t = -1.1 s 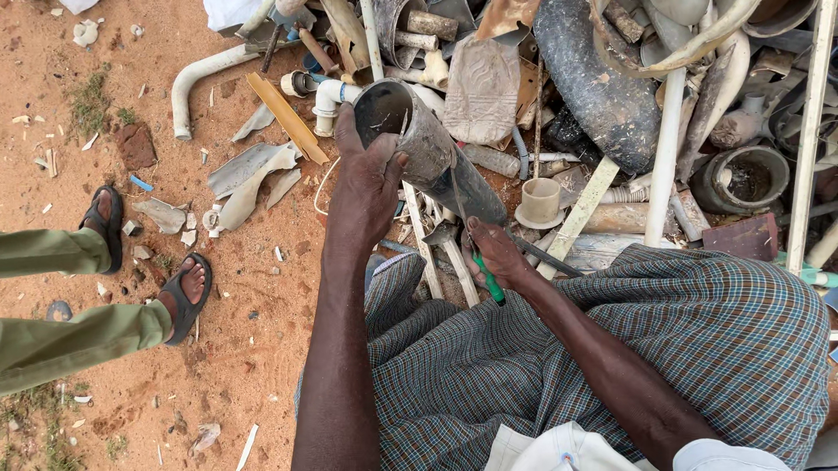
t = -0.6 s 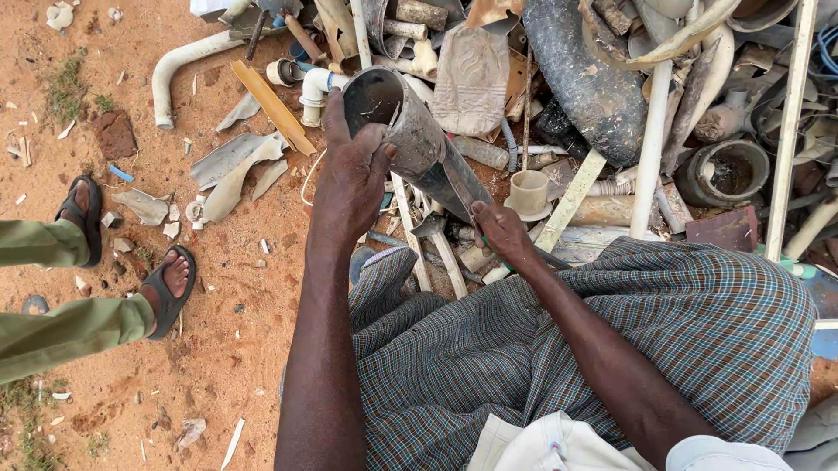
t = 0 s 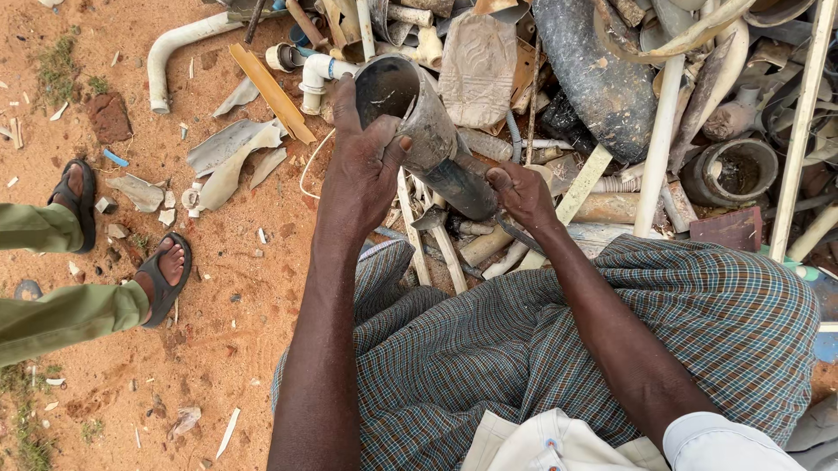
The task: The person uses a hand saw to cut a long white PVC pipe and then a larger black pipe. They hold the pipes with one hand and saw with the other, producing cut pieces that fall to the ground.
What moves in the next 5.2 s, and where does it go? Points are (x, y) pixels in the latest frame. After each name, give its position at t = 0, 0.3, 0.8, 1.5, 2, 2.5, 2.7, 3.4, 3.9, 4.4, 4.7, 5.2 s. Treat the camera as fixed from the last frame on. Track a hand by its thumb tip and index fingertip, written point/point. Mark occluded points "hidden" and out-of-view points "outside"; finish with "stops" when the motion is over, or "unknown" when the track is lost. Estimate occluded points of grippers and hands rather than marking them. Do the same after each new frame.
green-handled saw knife: (498, 181) (497, 150) (479, 174) (462, 221) (451, 245) (476, 239) (477, 226) (484, 192) (482, 180) (481, 175) (472, 184) (475, 198)
left hand: (408, 139)/(402, 136) (408, 141)/(405, 136) (402, 133)/(398, 129) (405, 130)/(401, 124) (407, 134)/(401, 122) (400, 142)/(401, 131) (403, 142)/(401, 131) (413, 140)/(409, 135) (418, 147)/(412, 140) (415, 145)/(407, 139) (417, 149)/(404, 139) (387, 98)/(363, 75)
right hand: (493, 175)/(494, 189) (492, 158)/(495, 170) (474, 163)/(469, 179) (463, 198)/(455, 220) (458, 210)/(446, 243) (476, 211)/(468, 238) (476, 209)/(471, 232) (481, 182)/(483, 198) (478, 172)/(479, 186) (477, 176)/(475, 194) (477, 183)/(471, 204) (474, 191)/(477, 212)

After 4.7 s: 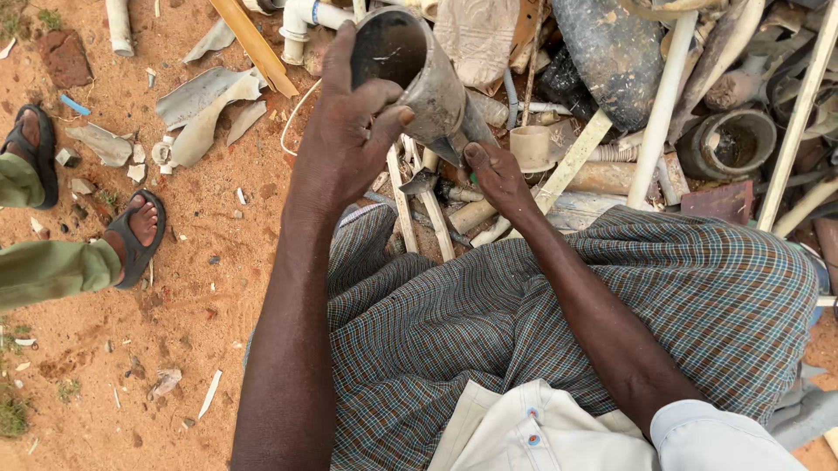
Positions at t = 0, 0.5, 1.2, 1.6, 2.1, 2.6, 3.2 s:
wide grey-black pipe: (424, 86) (432, 108) (430, 120) (426, 128) (427, 131) (430, 138) (415, 118)
green-handled saw knife: (467, 157) (469, 172) (454, 212) (443, 229) (431, 249) (419, 287) (498, 218)
left hand: (411, 120)/(397, 108) (379, 61)/(351, 34) (357, 72)/(358, 46) (348, 91)/(348, 65) (353, 99)/(353, 65) (357, 113)/(356, 83) (338, 70)/(340, 43)
right hand: (473, 156)/(465, 178) (469, 166)/(471, 186) (457, 178)/(448, 205) (450, 197)/(434, 220) (444, 211)/(426, 237) (447, 210)/(414, 241) (495, 188)/(486, 178)

